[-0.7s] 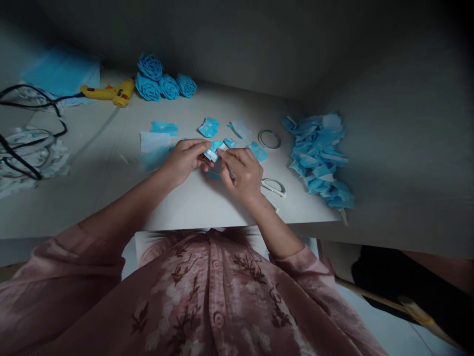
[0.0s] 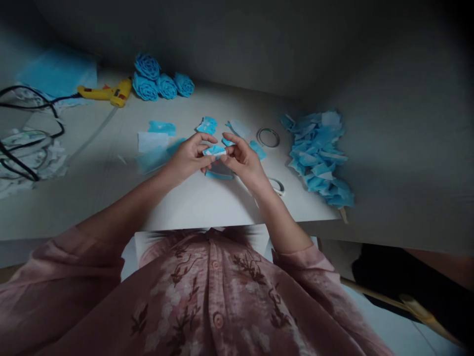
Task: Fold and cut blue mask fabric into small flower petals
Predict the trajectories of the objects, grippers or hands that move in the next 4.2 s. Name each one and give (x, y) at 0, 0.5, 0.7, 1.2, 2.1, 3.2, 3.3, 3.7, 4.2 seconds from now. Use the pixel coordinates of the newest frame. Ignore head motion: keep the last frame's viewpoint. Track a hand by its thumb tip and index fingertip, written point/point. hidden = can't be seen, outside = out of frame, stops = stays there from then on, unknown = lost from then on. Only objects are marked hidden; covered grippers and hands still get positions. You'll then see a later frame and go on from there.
small folded blue fabric petal: (216, 150) (219, 150) (216, 151) (221, 157) (219, 154) (209, 159) (207, 152) (196, 128) (220, 157)
left hand: (220, 160)/(215, 143) (218, 146)/(217, 146) (219, 155)/(212, 157) (222, 162)/(217, 165) (220, 150)/(215, 156) (214, 154)/(209, 154) (208, 146)/(205, 147) (192, 118)/(189, 125) (216, 143)/(216, 149)
right hand: (219, 156)/(219, 135) (224, 150)/(223, 135) (222, 153)/(220, 138) (225, 150)/(222, 139) (221, 153)/(220, 137) (217, 156)/(215, 140) (224, 150)/(222, 136) (235, 139)/(231, 132) (218, 168)/(222, 171)

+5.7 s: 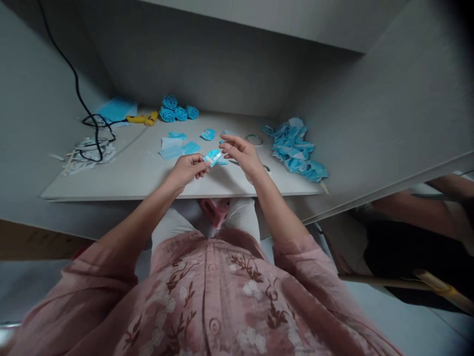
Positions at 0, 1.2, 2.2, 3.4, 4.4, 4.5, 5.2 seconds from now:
small folded blue fabric petal: (213, 157) (208, 137) (208, 138) (213, 137) (209, 148) (209, 147) (206, 139)
left hand: (213, 164)/(206, 168) (202, 140)/(203, 146) (208, 141)/(205, 144) (210, 139)/(208, 143) (207, 145)/(204, 146) stops
right hand: (223, 143)/(219, 137) (212, 137)/(207, 127) (215, 133)/(212, 126) (213, 137)/(212, 130) (212, 146)/(207, 140) (213, 145)/(208, 138) (213, 137)/(209, 135)

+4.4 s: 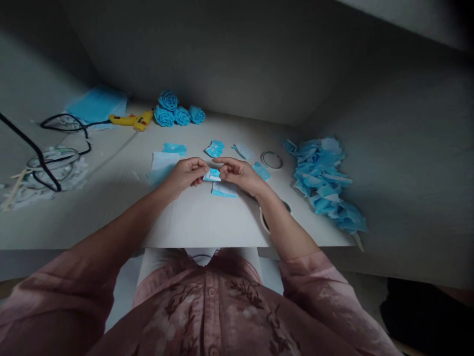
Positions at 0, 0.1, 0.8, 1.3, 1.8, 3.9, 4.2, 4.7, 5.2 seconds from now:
small folded blue fabric petal: (212, 174) (212, 173) (209, 164) (210, 166) (222, 155) (236, 163) (242, 167) (244, 182) (245, 178)
blue pleated fabric rectangle: hidden hidden hidden hidden hidden (192, 166) (193, 168) (200, 212) (200, 212)
thin pale blue fabric square: (163, 166) (163, 166) (163, 166) (163, 166) (163, 166) hidden hidden hidden (177, 198)
blue fabric strip with white specks: (175, 148) (175, 148) (175, 148) (175, 148) (175, 148) hidden (184, 160) (202, 188) (203, 170)
white fabric scrap with blue edge: (241, 151) (241, 151) (241, 151) (241, 151) hidden (238, 150) (238, 160) (240, 169) (242, 170)
left hand: (209, 169)/(206, 171) (208, 164)/(207, 169) (209, 168)/(203, 170) (210, 170)/(206, 173) (205, 162)/(207, 161) unknown
right hand: (217, 176)/(211, 162) (217, 175)/(212, 160) (219, 167)/(214, 157) (218, 167)/(213, 158) (228, 159)/(224, 148) (235, 160)/(236, 145) (242, 171)/(236, 161) (246, 179)/(239, 164) (258, 177)/(251, 167)

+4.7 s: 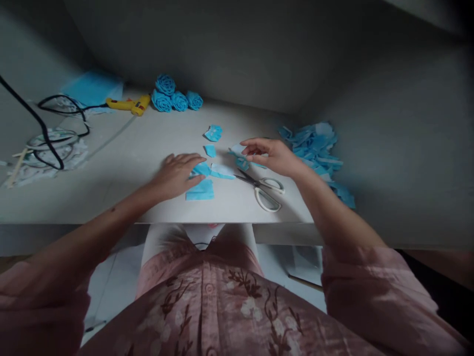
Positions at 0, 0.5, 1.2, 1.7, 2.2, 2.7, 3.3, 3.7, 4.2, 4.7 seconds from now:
small folded blue fabric petal: (242, 162) (243, 162) (242, 161) (229, 157) (231, 141) (226, 142) stops
white-handled scissors: (260, 186) (260, 186) (260, 186) (260, 186) (260, 186) (260, 186) (260, 184) (288, 176) (284, 172) (284, 172)
blue fabric strip with white specks: (201, 170) (204, 151) (201, 160) stops
blue fabric rectangle with white back: (260, 158) (260, 158) (260, 158) (260, 158) (260, 158) (260, 158) (260, 158) (260, 158) (258, 159) (223, 162)
left hand: (202, 174)/(206, 160) (191, 144)/(199, 135) (204, 154)/(211, 150) (193, 146)/(198, 147) (193, 148)/(198, 151) (192, 148)/(197, 152) (193, 153)/(197, 156) (193, 156)/(197, 156) (192, 151)/(196, 152) (202, 151)/(207, 144)
right hand: (244, 159)/(237, 146) (256, 160)/(249, 152) (247, 163)/(244, 155) (234, 155)/(231, 151) (236, 137)/(231, 132) (248, 135)/(243, 132) (270, 201)/(266, 185) (292, 188)/(298, 179) (258, 164)/(257, 163) (240, 158)/(241, 160)

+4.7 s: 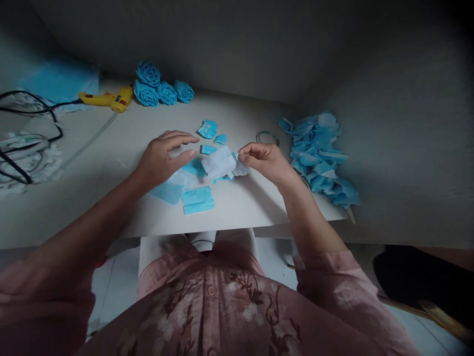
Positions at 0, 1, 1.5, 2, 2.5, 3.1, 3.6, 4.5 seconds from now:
blue fabric rectangle with white back: (219, 163) (216, 149) (211, 150) (214, 143) (206, 140) (211, 144) (208, 150) (206, 149)
left hand: (194, 152)/(200, 143) (200, 139)/(203, 136) (202, 149)/(198, 154) (193, 119)/(206, 155) (201, 144)/(201, 119) (205, 147)/(205, 121) (201, 145)/(200, 117) (200, 145)/(196, 113)
right hand: (238, 158)/(239, 160) (218, 141)/(222, 145) (218, 141)/(216, 142) (228, 142)/(221, 144) (225, 146)/(213, 145) (216, 146)/(214, 145) (214, 149)/(212, 149) (214, 148)/(214, 148)

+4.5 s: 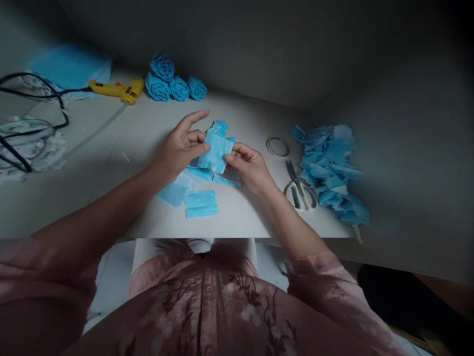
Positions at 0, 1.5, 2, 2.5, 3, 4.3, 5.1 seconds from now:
blue fabric rectangle with white back: (216, 153) (215, 150) (218, 153) (216, 137) (217, 140) (219, 144) (220, 144)
left hand: (210, 147)/(208, 113) (212, 153)/(219, 128) (222, 159)/(220, 161) (214, 145)/(216, 148) (214, 143)/(210, 152) (214, 153)/(209, 159) (221, 154)/(216, 163)
right hand: (224, 154)/(223, 152) (236, 142)/(236, 128) (233, 148)/(233, 130) (235, 149)/(237, 136) (225, 155)/(226, 155) (227, 154)/(227, 128) (222, 155)/(223, 131)

